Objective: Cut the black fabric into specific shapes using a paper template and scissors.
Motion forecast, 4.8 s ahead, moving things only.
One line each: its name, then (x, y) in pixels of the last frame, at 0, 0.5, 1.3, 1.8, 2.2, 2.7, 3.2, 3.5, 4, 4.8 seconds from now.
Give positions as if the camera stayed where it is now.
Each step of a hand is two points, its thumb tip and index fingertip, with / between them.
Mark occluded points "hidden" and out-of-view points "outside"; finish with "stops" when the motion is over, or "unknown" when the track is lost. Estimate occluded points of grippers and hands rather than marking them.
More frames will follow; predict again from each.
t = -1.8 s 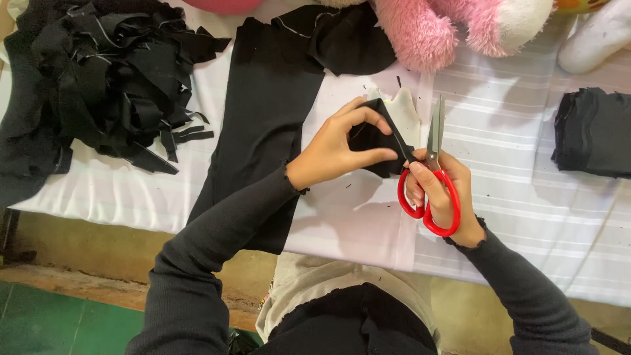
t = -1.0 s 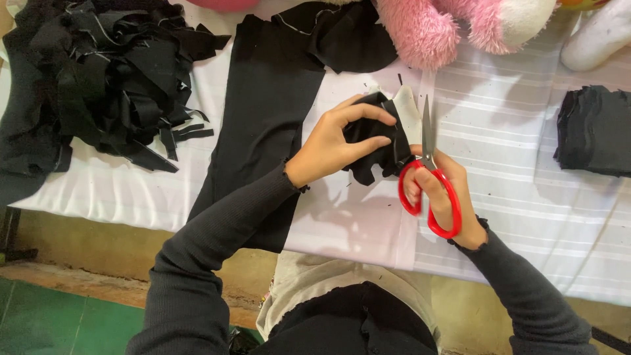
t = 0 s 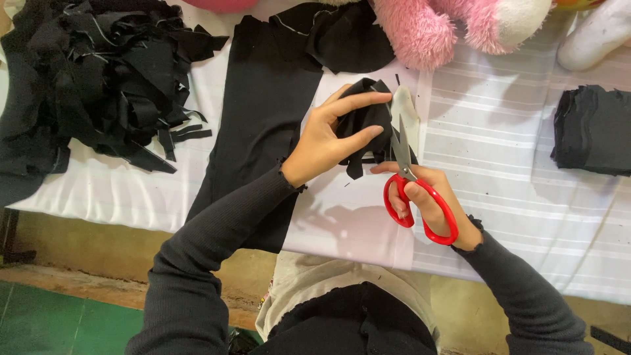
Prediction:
small black fabric piece with chalk outline: (366, 120) (375, 134) (377, 136) (377, 135) (371, 124) (367, 122) (369, 123) (368, 122) (369, 123) (375, 137)
left hand: (380, 127)/(388, 94) (392, 141)/(398, 105) (391, 143)/(395, 105) (391, 143)/(395, 99) (387, 141)/(388, 78) (376, 125)/(386, 106) (378, 127)/(388, 96) (375, 128)/(388, 96) (374, 131)/(391, 93) (386, 146)/(400, 95)
right hand: (404, 186)/(378, 176) (406, 180)/(379, 176) (405, 173)/(382, 172) (404, 173)/(386, 185) (402, 176)/(386, 183) (402, 175)/(386, 181) (403, 175)/(387, 183) (402, 175)/(386, 182) (407, 183)/(382, 183) (404, 177)/(384, 182)

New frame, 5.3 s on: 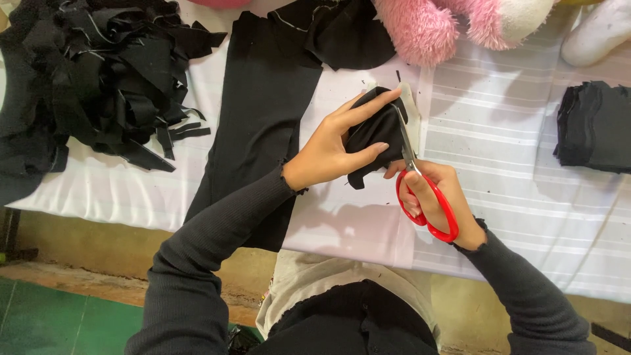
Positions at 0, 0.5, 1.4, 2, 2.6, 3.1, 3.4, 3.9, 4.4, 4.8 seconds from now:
small black fabric piece with chalk outline: (377, 133) (369, 130) (365, 115) (377, 117) (378, 120) stops
left hand: (387, 144)/(399, 89) (370, 112)/(374, 69) (378, 120)/(382, 91) (385, 131)/(387, 78) (390, 138)/(387, 81) (387, 132)/(387, 80) (390, 137)/(388, 80) (386, 130)/(383, 75) stops
right hand: (406, 172)/(388, 183) (410, 164)/(420, 205) (408, 167)/(388, 179) (408, 178)/(379, 180) stops

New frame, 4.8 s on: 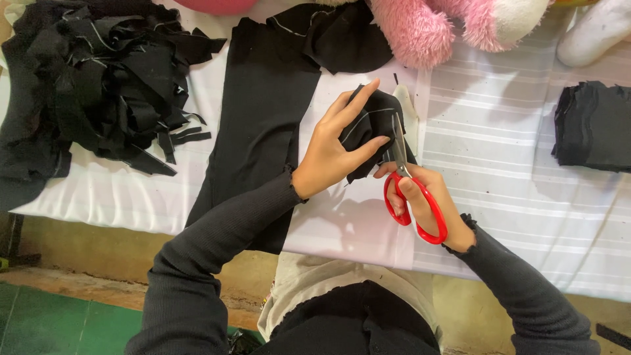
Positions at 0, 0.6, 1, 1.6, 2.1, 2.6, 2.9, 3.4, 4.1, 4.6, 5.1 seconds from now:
red-handled scissors: (405, 177) (406, 176) (407, 176) (407, 175) (409, 178) (411, 175) (410, 175) (410, 174) (417, 171) (407, 174) (421, 169)
small black fabric piece with chalk outline: (373, 126) (374, 125) (371, 123) (371, 122) (375, 127) (381, 134) (381, 135) (382, 135) (377, 123) (365, 118) (369, 128)
left hand: (385, 137)/(374, 79) (385, 137)/(373, 79) (385, 137)/(369, 76) (385, 138)/(368, 75) (389, 142)/(374, 77) (393, 151)/(384, 86) (393, 151)/(384, 89) (396, 155)/(389, 92) (377, 132)/(360, 74) (369, 117)/(359, 75) (354, 135)/(375, 83)
right hand: (399, 178)/(375, 181) (397, 176)/(383, 188) (399, 175)/(383, 190) (400, 173)/(384, 186) (405, 177)/(380, 184) (404, 173)/(385, 183) (402, 176)/(385, 185) (402, 172)/(387, 190) (411, 166)/(391, 179) (400, 175)/(384, 184) (409, 164)/(392, 157)

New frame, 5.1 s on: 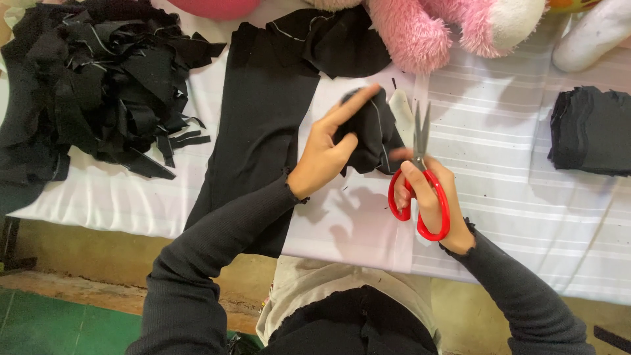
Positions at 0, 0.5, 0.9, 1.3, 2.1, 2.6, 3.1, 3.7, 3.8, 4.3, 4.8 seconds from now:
red-handled scissors: (419, 171) (438, 168) (426, 169) (429, 167) (432, 167) (432, 167) (433, 166) (413, 173) (403, 178) (396, 181) (396, 180)
small black fabric piece with chalk outline: (368, 130) (383, 149) (386, 146) (384, 149) (381, 157) (384, 143) (385, 142) (362, 115) (354, 111) (361, 115) (366, 115)
left hand: (353, 137)/(373, 86) (394, 177)/(407, 117) (384, 146)/(394, 134) (364, 130)/(381, 135) (391, 147)/(404, 151) (369, 152)/(393, 166) (384, 168)/(388, 174) (363, 121)/(380, 100) (360, 117)/(379, 95) stops
right hand: (407, 166)/(390, 158) (419, 161)/(412, 157) (406, 165)/(401, 164) (410, 167)/(402, 166) (413, 166)/(406, 167) (414, 164)/(406, 162) (415, 163)/(407, 156) (400, 172)/(379, 156) (395, 180)/(374, 171) (392, 184)/(365, 179) (394, 179)/(369, 178)

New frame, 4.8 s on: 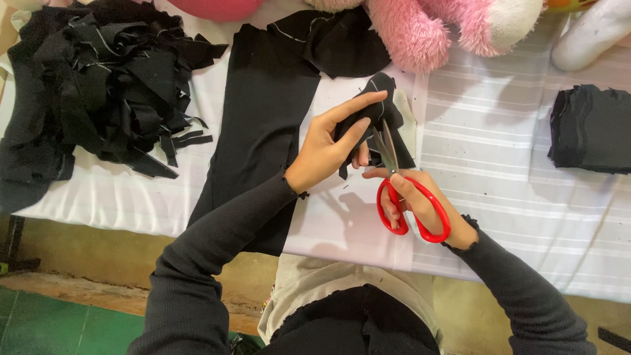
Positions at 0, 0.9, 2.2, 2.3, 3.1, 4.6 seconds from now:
small black fabric piece with chalk outline: (367, 115) (361, 119) (365, 119) (365, 118) (376, 132) (376, 133)
left hand: (363, 121)/(380, 93) (373, 127)/(384, 107) (377, 134)/(382, 99) (377, 134)/(381, 99) (390, 160)/(397, 113) (393, 161)/(392, 98)
right hand: (395, 179)/(370, 179) (393, 177)/(374, 182) (396, 178)/(381, 190) (395, 179)/(381, 192) (398, 185)/(378, 200) (402, 173)/(387, 193)

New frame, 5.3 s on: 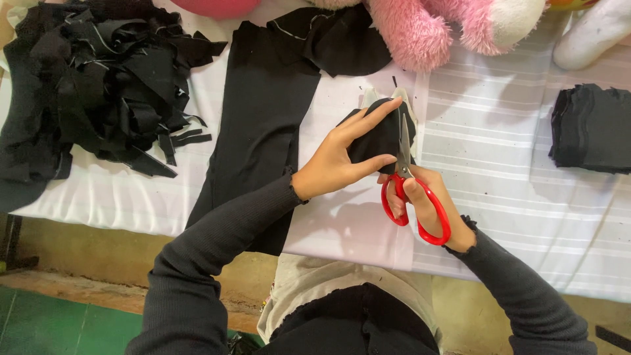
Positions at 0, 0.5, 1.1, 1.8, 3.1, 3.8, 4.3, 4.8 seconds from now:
left hand: (395, 159)/(397, 97) (387, 145)/(396, 109) (381, 138)/(386, 104) (381, 141)/(386, 101) (391, 154)/(397, 101) stops
right hand: (406, 177)/(386, 200) (406, 172)/(384, 191) (402, 174)/(391, 202) (400, 173)/(393, 201) (404, 176)/(396, 205) stops

